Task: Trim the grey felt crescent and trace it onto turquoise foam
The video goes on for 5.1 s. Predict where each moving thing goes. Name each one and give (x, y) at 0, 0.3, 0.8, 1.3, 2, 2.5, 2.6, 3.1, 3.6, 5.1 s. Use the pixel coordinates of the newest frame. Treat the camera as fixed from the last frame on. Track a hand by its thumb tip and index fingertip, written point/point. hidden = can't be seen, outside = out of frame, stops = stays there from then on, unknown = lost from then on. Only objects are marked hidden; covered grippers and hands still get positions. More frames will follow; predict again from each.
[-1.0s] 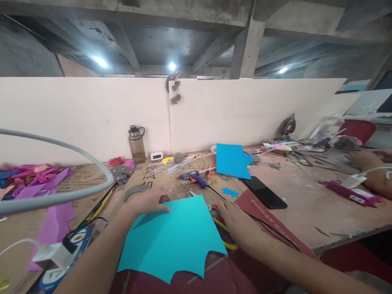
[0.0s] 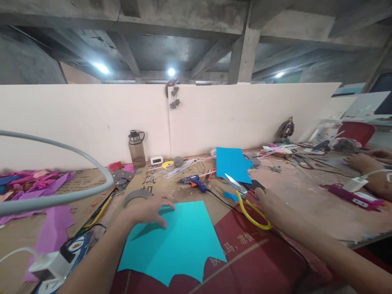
turquoise foam sheet: (173, 241) (173, 240) (174, 237) (174, 227) (170, 219) (172, 219) (172, 220) (171, 220) (170, 221) (174, 217)
small turquoise flower cutout: hidden hidden (179, 207) (178, 203) (199, 215) (194, 220) (191, 225) (190, 231) (189, 234) hidden
red-handled scissors: (250, 198) (248, 199) (261, 205) stops
left hand: (167, 228)/(175, 210) (167, 226)/(175, 211) (170, 208)/(174, 202) (169, 214)/(172, 200) (193, 216)/(191, 216) (183, 207)/(185, 209) (182, 206)/(183, 209) (181, 209)/(183, 210) (181, 209)/(183, 210) (190, 238)/(191, 244)
right hand: (260, 201)/(258, 203) (259, 203)/(257, 204) (187, 204)/(187, 210) (186, 206)/(180, 201) (200, 211)/(200, 213) (197, 218)/(195, 216) (193, 222)/(191, 220) (192, 233)/(191, 231) (191, 238)/(190, 233) (188, 211)/(190, 213)

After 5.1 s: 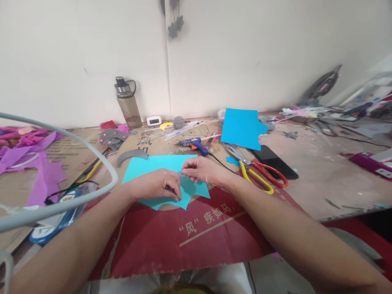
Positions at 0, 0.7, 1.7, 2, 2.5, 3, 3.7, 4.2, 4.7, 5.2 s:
turquoise foam sheet: (164, 180) (160, 180) (160, 181) (161, 182) (160, 181) (163, 181) (155, 181) (161, 180) stops
red and clear pen: hidden hidden hidden hidden (162, 120) (193, 145) (176, 170) (205, 139) (204, 139) (197, 142)
right hand: (182, 173)/(184, 175) (186, 121)/(185, 124) (161, 131)/(162, 127) (158, 128)/(159, 124) (164, 111)/(167, 107) (200, 130)/(200, 135) (179, 175)/(179, 169) (197, 150)/(203, 147) (198, 151)/(201, 148) (201, 144)/(202, 143)

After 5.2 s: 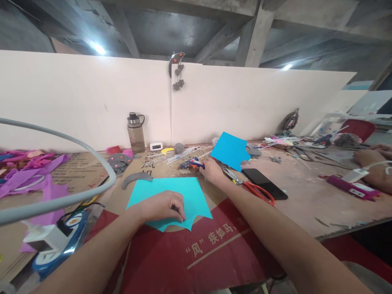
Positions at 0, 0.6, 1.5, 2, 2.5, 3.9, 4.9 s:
red and clear pen: (198, 165) (197, 165) (190, 181) (206, 168) (201, 188) (200, 180) (198, 182)
left hand: (186, 222)/(185, 224) (187, 222)/(185, 224) (185, 213)/(185, 214) (185, 212)/(186, 214) (186, 212)/(185, 215) (184, 210)/(183, 213) (187, 216)/(188, 218)
right hand: (202, 167)/(202, 166) (198, 167)/(198, 169) (190, 187)/(194, 189) (196, 169)/(193, 180) (185, 186)/(184, 188) (191, 181)/(193, 191) (190, 186)/(193, 196)

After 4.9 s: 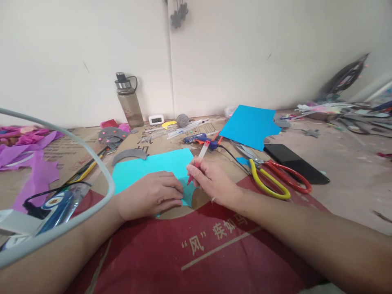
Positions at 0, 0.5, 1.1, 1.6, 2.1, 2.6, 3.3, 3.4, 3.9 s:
right hand: (188, 165)/(193, 177) (188, 167)/(193, 179) (188, 165)/(193, 178) (187, 167)/(193, 179) (186, 170)/(194, 182) (186, 172)/(193, 184) stops

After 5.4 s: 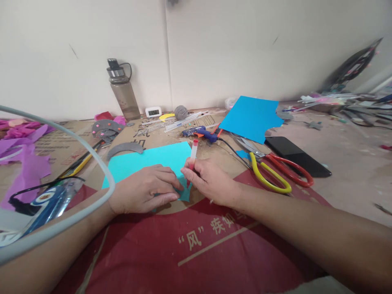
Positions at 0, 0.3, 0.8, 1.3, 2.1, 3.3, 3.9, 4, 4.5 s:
red and clear pen: (192, 160) (192, 160) (192, 162) (192, 162) (190, 164) (190, 167) (189, 169) stops
right hand: (182, 169)/(190, 181) (182, 170)/(189, 181) (182, 170)/(189, 182) (182, 171)/(190, 184) (180, 174)/(188, 186) (179, 177)/(188, 188) (179, 179)/(188, 191) stops

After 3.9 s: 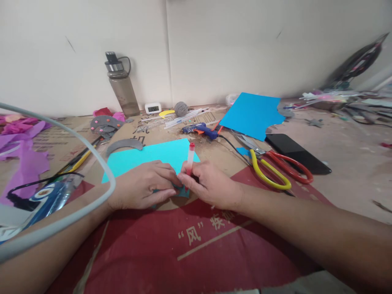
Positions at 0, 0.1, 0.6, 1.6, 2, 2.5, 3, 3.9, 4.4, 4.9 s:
red and clear pen: (189, 165) (189, 165) (189, 166) (189, 166) (189, 165) (200, 155) (203, 151) (196, 155) stops
left hand: (176, 194)/(182, 198) (176, 194)/(183, 198) (175, 193)/(178, 198) (172, 198)/(180, 195) (166, 192)/(178, 199) stops
right hand: (178, 176)/(188, 187) (178, 176)/(187, 188) (177, 177)/(188, 190) (177, 178)/(182, 189) (178, 175)/(186, 188) (183, 162)/(186, 173) (185, 157)/(187, 169) (181, 163)/(187, 174) stops

